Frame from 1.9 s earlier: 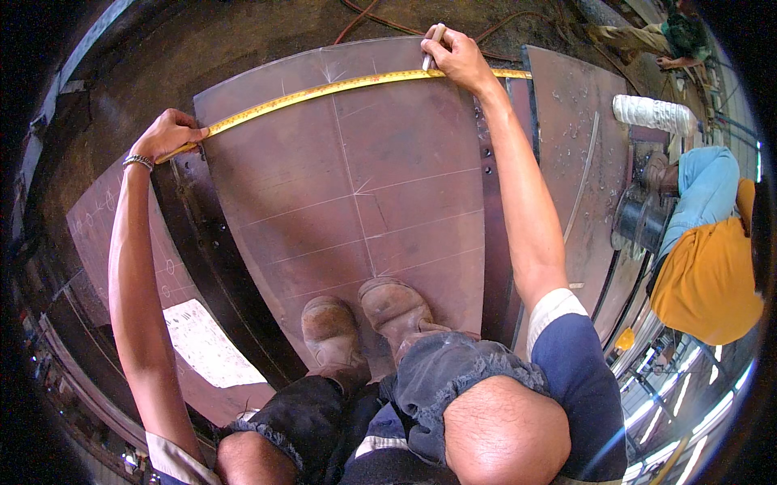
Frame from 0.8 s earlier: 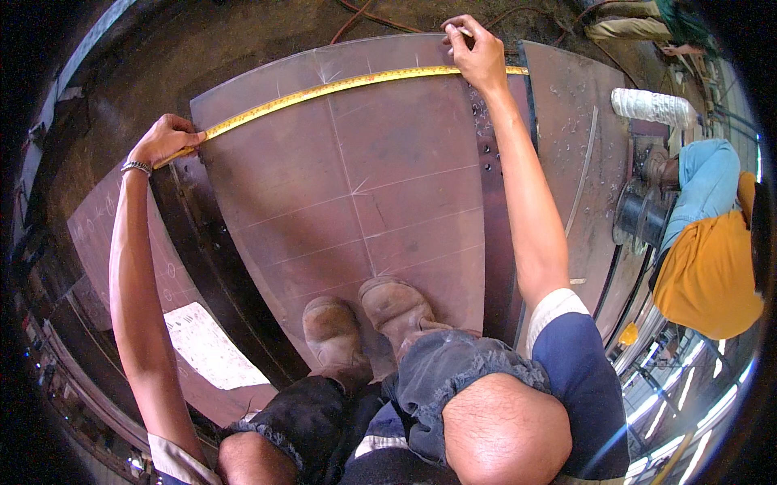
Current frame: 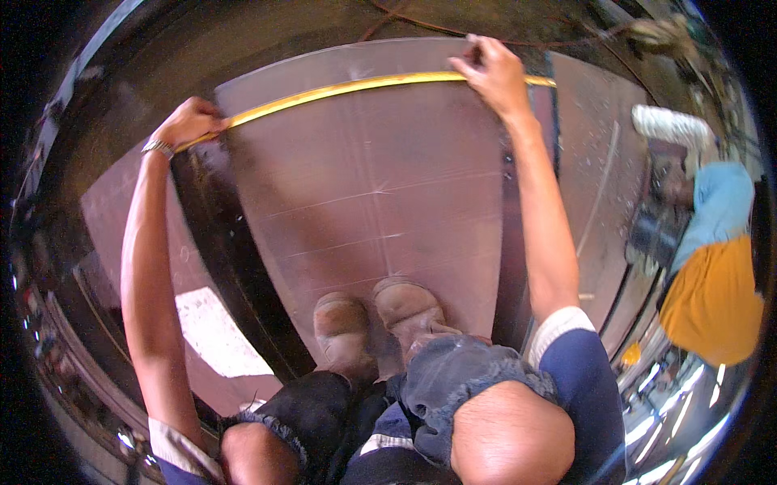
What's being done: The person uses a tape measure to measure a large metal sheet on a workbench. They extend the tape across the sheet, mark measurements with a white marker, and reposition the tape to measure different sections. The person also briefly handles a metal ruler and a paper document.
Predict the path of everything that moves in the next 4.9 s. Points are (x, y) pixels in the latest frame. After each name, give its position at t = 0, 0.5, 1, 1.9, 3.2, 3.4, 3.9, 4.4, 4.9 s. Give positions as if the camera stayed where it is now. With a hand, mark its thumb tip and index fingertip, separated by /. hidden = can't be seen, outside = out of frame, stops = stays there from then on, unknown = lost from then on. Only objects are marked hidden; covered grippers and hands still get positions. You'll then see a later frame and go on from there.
yellow tape measure: (352, 86) (337, 88) (338, 88) (325, 91) (313, 93) (312, 94) (307, 95) (303, 96) (311, 93)
white marker stick: (471, 44) (359, 29) (315, 65) (311, 71) (299, 76) (294, 72) (289, 75) (282, 77) (277, 72)
right hand: (455, 61)/(472, 49) (349, 36)/(350, 37) (303, 61)/(317, 62) (298, 67)/(312, 66) (283, 69)/(299, 68) (279, 69)/(295, 69) (275, 70)/(290, 69) (268, 73)/(283, 73) (261, 68)/(276, 68)

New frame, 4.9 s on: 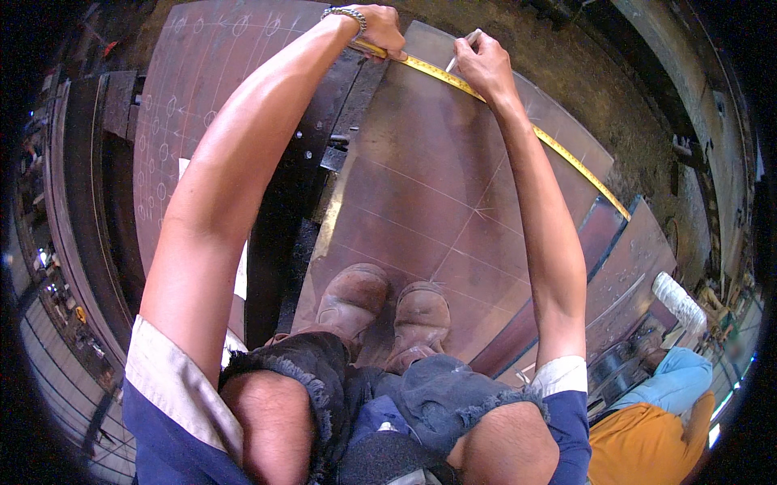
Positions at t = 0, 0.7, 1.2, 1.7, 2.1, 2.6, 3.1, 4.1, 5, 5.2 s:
yellow tape measure: (476, 92) (475, 92) (471, 90) (475, 90) (482, 95) (500, 107) (518, 115) (506, 110) (499, 105) (497, 106)
white marker stick: (461, 52) (458, 52) (458, 49) (474, 36) (478, 48) (581, 98) (633, 199) hidden hidden hidden
left hand: (400, 57)/(375, 56) (398, 56)/(372, 49) (399, 57)/(372, 52) (399, 56)/(373, 52) (399, 56)/(374, 52) (398, 55)/(377, 48) (388, 50)/(371, 45) (360, 41)/(333, 38) stops
right hand: (456, 38)/(460, 47) (452, 39)/(459, 46) (449, 40)/(459, 47) (469, 23)/(474, 35) (472, 33)/(473, 46) (588, 86)/(580, 91) (627, 196)/(625, 200) (595, 182)/(595, 193) (591, 173)/(592, 185) (590, 172)/(592, 186)

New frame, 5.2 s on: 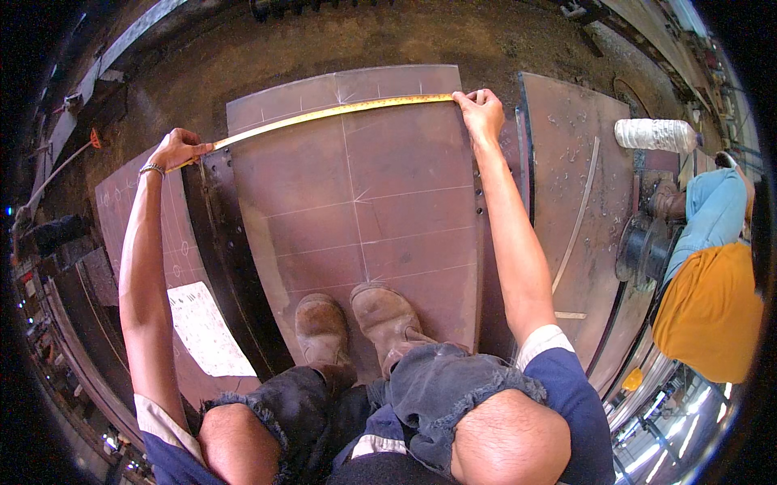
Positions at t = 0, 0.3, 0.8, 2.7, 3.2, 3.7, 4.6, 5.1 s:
yellow tape measure: (328, 112) (330, 111) (317, 114) (366, 96) (356, 92) (356, 94) (252, 163) (213, 302)
left hand: (214, 145)/(198, 152) (212, 144)/(197, 152) (215, 141)/(198, 151) (236, 123)/(233, 120) (236, 123)/(234, 120) (237, 123)/(235, 121) (267, 280)/(235, 188) (292, 400)/(247, 365)
right hand: (456, 94)/(469, 104) (455, 94)/(469, 103) (463, 89)/(476, 95) (519, 118)/(507, 88) (514, 108)/(500, 78) (509, 109)/(498, 82) (288, 210)/(292, 197) (249, 364)/(253, 355)

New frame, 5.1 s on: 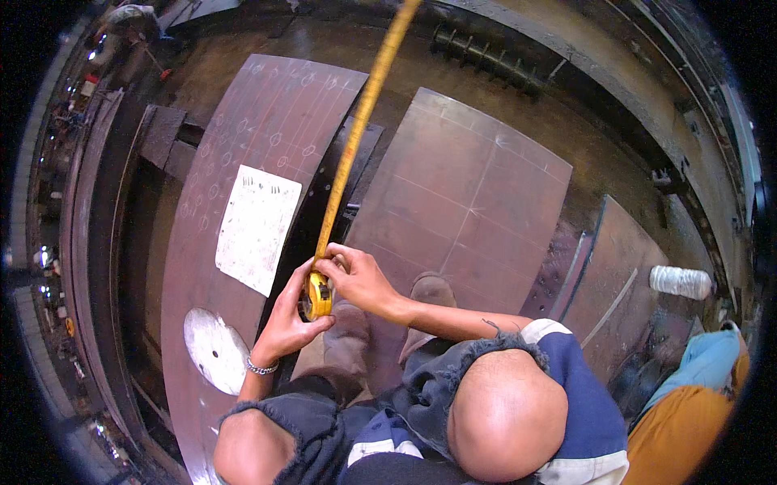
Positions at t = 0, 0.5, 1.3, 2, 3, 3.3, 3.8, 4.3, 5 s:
yellow tape measure: (340, 188) (428, 264) (439, 284) (433, 272) (429, 271) (428, 270) (425, 270) (425, 271) (431, 282)
left hand: (330, 317)/(315, 260) (340, 295)/(333, 289) (365, 245)/(355, 239) (353, 237)/(340, 235) (354, 236)/(339, 233) (350, 230)/(335, 227) (347, 233)/(333, 228) (351, 234)/(337, 233) (377, 255)/(359, 256)
right hand: (319, 259)/(323, 258) (512, 234)/(503, 239) (540, 323)/(544, 325) (533, 308)/(533, 312) (529, 309)/(530, 313) (526, 311)/(526, 314) (524, 312)/(525, 313) (525, 309)/(531, 308) (463, 305)/(466, 297)

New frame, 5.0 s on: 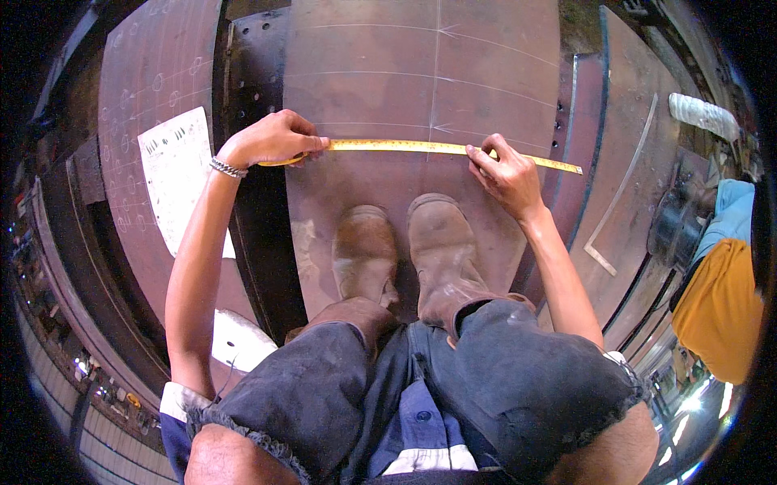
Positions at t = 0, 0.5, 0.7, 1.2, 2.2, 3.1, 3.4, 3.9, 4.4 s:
yellow tape measure: (419, 147) (422, 135) (422, 135) (424, 136) (428, 132) (414, 130) stops
left hand: (329, 142)/(309, 155) (292, 132)/(273, 141) (292, 131)/(274, 139) (297, 131)/(275, 134) (297, 132)/(272, 129) (290, 125)/(278, 139) (292, 128)/(278, 146) (286, 126)/(278, 130) (285, 127)/(277, 134)
right hand: (474, 164)/(473, 152) (498, 159)/(500, 147) (498, 158)/(500, 146) (483, 159)/(479, 144) (488, 155)/(488, 141) stops

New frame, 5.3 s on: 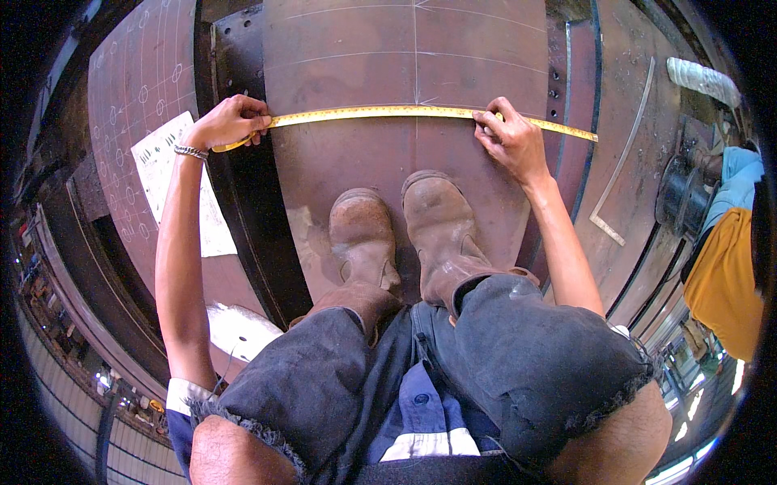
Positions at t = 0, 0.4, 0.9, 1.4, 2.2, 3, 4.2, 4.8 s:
white marker stick: hidden hidden hidden hidden (520, 90) (478, 90) (472, 87) (494, 109)
right hand: (480, 130)/(482, 118) (481, 128)/(480, 116) (480, 128)/(482, 115) (482, 126)/(482, 114) (524, 89)/(514, 90) (474, 78)/(478, 88) (469, 73)/(473, 78) (487, 111)/(487, 101)

